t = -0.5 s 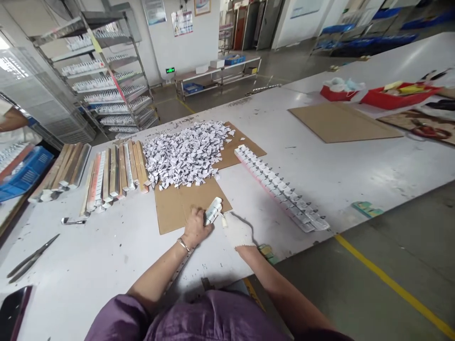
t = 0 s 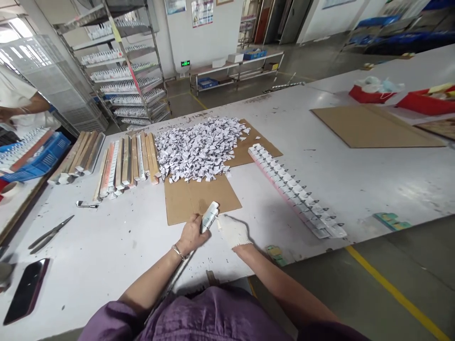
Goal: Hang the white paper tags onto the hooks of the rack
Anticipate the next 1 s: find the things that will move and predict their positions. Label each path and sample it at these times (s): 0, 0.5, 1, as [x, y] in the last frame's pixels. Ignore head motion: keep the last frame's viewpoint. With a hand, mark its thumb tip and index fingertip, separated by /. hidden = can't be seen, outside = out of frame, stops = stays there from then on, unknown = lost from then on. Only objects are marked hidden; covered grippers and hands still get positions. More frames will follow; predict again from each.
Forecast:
long metal hook rack strip with white tags: [189, 254] [191, 252] [198, 220]
left hand: [206, 232]/[206, 221] [207, 231]/[206, 221] [201, 178]/[200, 180]

